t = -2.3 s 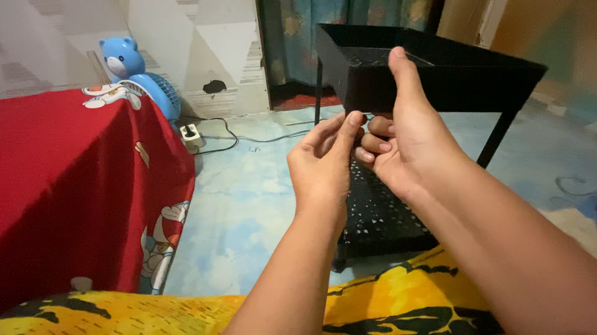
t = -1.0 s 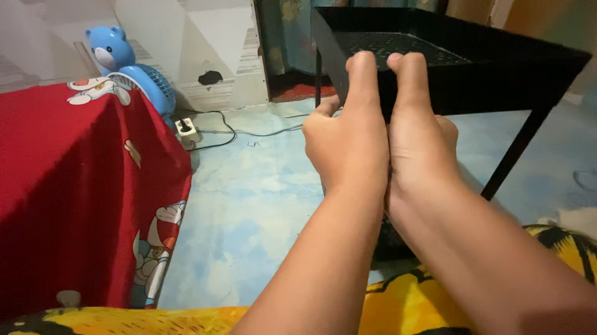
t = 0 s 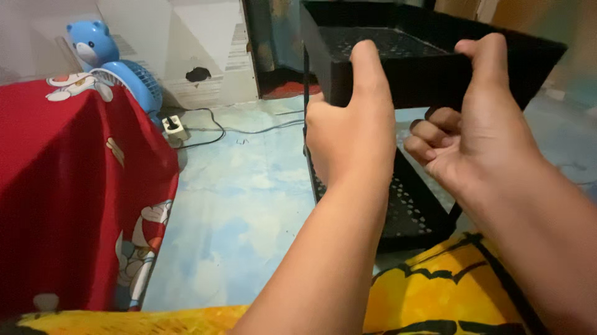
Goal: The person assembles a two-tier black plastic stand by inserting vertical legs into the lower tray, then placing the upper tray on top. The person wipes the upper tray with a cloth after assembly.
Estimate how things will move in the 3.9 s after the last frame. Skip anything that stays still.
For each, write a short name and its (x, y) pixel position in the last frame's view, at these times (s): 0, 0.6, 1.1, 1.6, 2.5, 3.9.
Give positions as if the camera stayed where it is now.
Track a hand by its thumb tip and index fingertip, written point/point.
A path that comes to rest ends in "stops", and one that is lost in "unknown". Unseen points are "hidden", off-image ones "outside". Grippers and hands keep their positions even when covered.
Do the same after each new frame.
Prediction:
black two-tier plastic stand: (406, 130) (400, 128) (361, 135) (340, 133) (326, 136) (322, 137)
left hand: (365, 49)/(370, 97) (343, 41)/(349, 93) (460, 54)/(369, 132) (451, 58)/(409, 130) (433, 71)/(416, 150) (395, 81)/(398, 132)
right hand: (468, 47)/(456, 77) (592, 48)/(532, 130) (501, 39)/(407, 88) (462, 50)/(434, 79) (454, 82)/(409, 101) (415, 78)/(388, 111)

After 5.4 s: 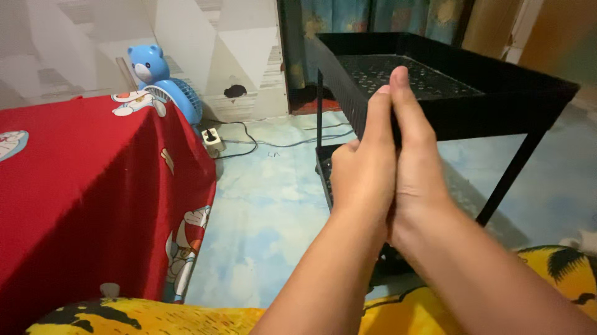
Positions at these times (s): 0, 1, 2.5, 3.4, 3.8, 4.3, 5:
black two-tier plastic stand: (420, 154) (424, 155) (343, 157) (395, 156) (421, 155) (412, 157) (421, 158)
left hand: (384, 90)/(391, 151) (389, 92)/(358, 138) (280, 88)/(252, 152) (227, 77)/(241, 128) (280, 85)/(299, 147) (308, 68)/(339, 126) (316, 74)/(351, 124)
right hand: (402, 70)/(365, 127) (405, 81)/(361, 127) (490, 88)/(443, 122) (540, 71)/(522, 91) (339, 100)/(343, 143) (329, 76)/(311, 110) (337, 75)/(313, 108)

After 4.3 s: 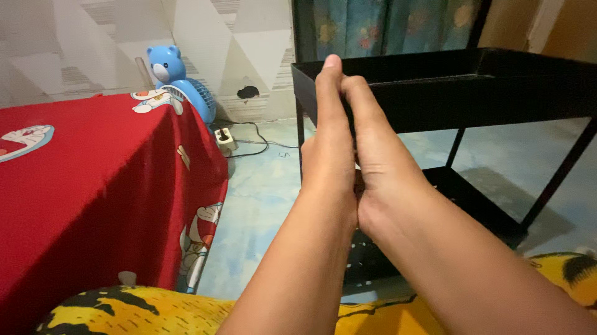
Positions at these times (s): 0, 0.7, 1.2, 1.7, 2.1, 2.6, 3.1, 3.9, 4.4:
black two-tier plastic stand: (429, 154) (437, 155) (433, 153) (433, 156) (424, 151) (415, 161) (419, 160) (429, 153) (419, 149)
left hand: (332, 68)/(357, 125) (340, 73)/(369, 123) (343, 78)/(381, 125) (328, 108)/(376, 137) (346, 145)/(355, 133) (325, 129)/(345, 147) (321, 125)/(356, 147) (320, 97)/(331, 150) (321, 99)/(338, 123)
right hand: (353, 76)/(331, 109) (360, 74)/(335, 105) (364, 77)/(337, 103) (359, 85)/(335, 102) (369, 148)/(398, 153) (355, 130)/(371, 73) (365, 130)/(380, 76) (313, 53)/(314, 51) (298, 75)/(304, 118)

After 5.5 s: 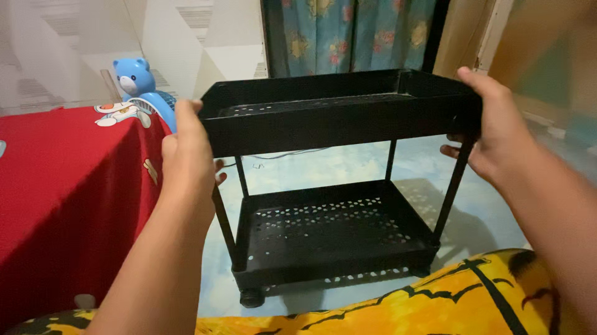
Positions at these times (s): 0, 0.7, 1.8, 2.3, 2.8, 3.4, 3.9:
small black plastic clip: hidden hidden (431, 105) (359, 104) (353, 102) stops
left hand: (192, 96)/(211, 128) (195, 103)/(222, 121) (342, 128)/(349, 107) (351, 116)/(352, 106) (356, 126)/(347, 108) (357, 129)/(346, 106) (360, 132)/(348, 106)
right hand: (463, 73)/(450, 98) (482, 87)/(477, 110) (443, 103)/(422, 106) (370, 104)/(373, 100) (356, 101)/(358, 98) (354, 103)/(356, 94) (362, 113)/(359, 101)

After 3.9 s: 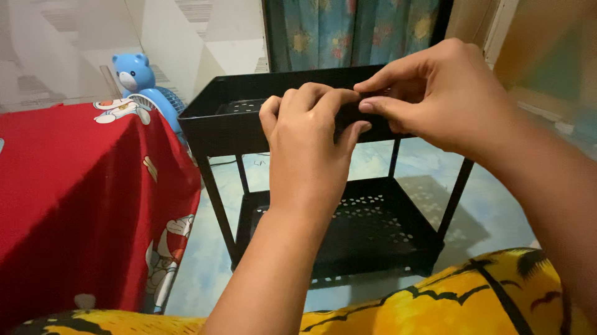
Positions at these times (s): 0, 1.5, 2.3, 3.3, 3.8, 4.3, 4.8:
black two-tier plastic stand: (338, 166) (349, 163) (355, 168) (339, 164) (339, 164) (336, 167) (330, 166)
cream wiping cloth: hidden (577, 241) (584, 114) (403, 90) (328, 95) (336, 96) (273, 101)
left hand: (365, 125)/(354, 99) (251, 97)/(238, 110) (497, 28)/(490, 20) (286, 96)/(273, 95) (282, 95)/(274, 92) (288, 88)/(272, 86) (209, 94)/(200, 96)
right hand: (368, 105)/(365, 94) (506, 88)/(482, 102) (490, 71)/(484, 68) (382, 95)/(376, 79) (304, 94)/(292, 83) (312, 94)/(306, 63) (242, 110)/(232, 102)

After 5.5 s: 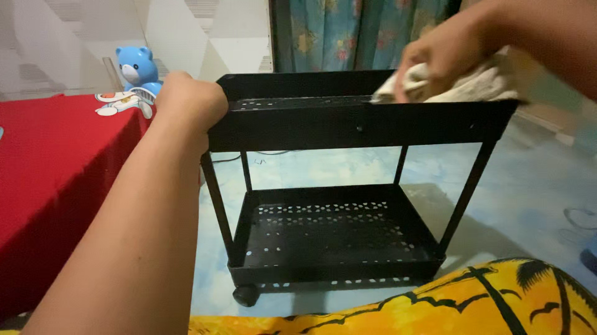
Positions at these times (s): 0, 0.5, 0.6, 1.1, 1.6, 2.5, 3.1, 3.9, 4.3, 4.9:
black two-tier plastic stand: (340, 166) (343, 168) (341, 168) (330, 165) (341, 166) (453, 165) (458, 167) (481, 161) (481, 161) (488, 163)
cream wiping cloth: (452, 86) (319, 98) (313, 97) (433, 90) (309, 87) (562, 89) (459, 84) (479, 78) (479, 78) (460, 81)
left hand: (208, 93)/(201, 92) (211, 94)/(203, 90) (208, 94)/(200, 90) (207, 83)/(206, 82) (205, 79)/(201, 78) (355, 69)/(345, 73) (370, 77)/(361, 80) (398, 71)/(379, 66) (395, 73)/(379, 64) (411, 73)/(395, 75)
right hand: (429, 103)/(407, 100) (288, 112)/(266, 111) (275, 115)/(260, 111) (383, 105)/(379, 97) (304, 116)/(293, 105) (532, 99)/(498, 97) (447, 109)/(443, 99) (460, 97)/(453, 90) (463, 97)/(456, 90) (448, 102)/(441, 92)

